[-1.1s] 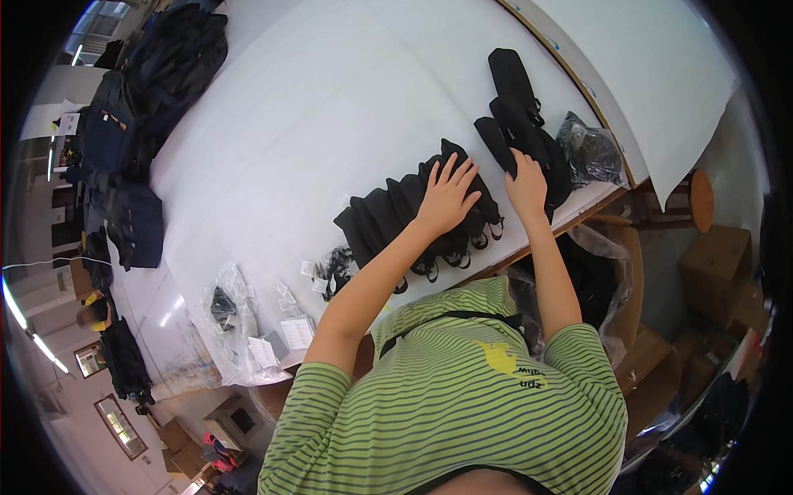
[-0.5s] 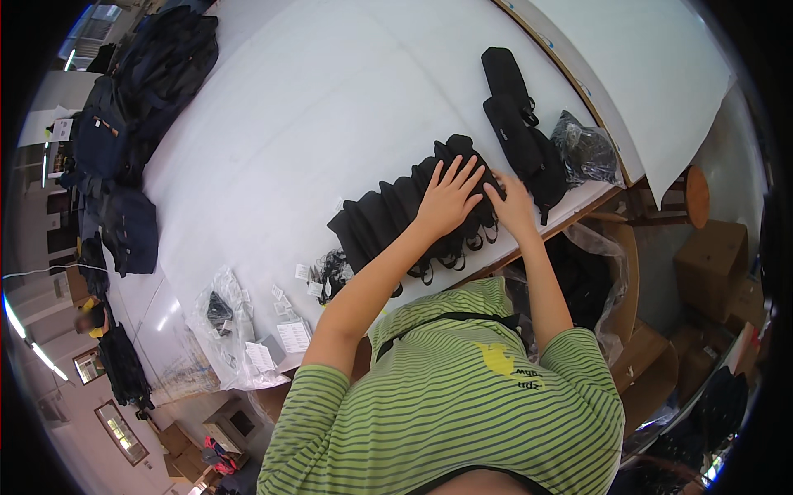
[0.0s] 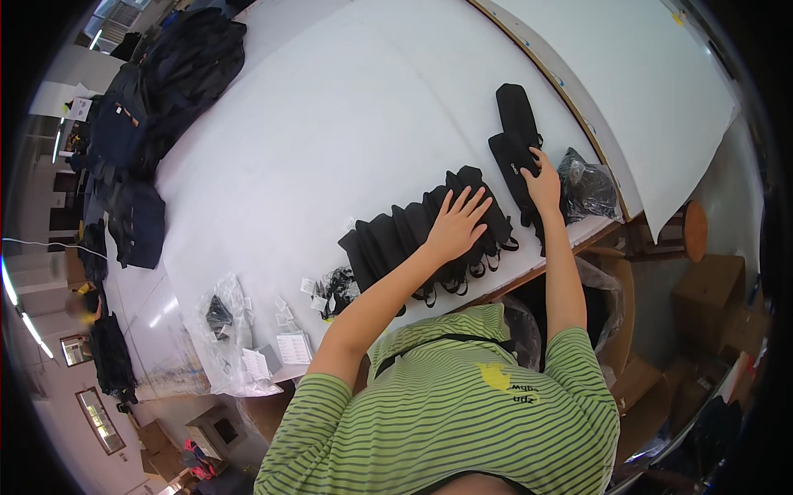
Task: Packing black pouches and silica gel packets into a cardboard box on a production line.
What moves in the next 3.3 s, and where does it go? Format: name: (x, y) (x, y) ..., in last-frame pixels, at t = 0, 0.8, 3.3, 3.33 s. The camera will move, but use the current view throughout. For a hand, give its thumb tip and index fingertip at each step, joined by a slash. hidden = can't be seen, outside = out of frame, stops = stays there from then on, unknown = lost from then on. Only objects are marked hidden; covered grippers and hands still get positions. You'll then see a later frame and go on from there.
row of black pouches: (418, 238) (430, 237) (271, 406) (272, 404)
black pouch: (514, 173) (504, 193) hidden hidden
left hand: (485, 226)/(490, 198) (358, 244)/(333, 228) (288, 408)/(293, 405) (289, 406)/(294, 403)
right hand: (522, 170)/(536, 145) (501, 200)/(503, 180) (264, 381)/(275, 379) (264, 380)/(275, 376)

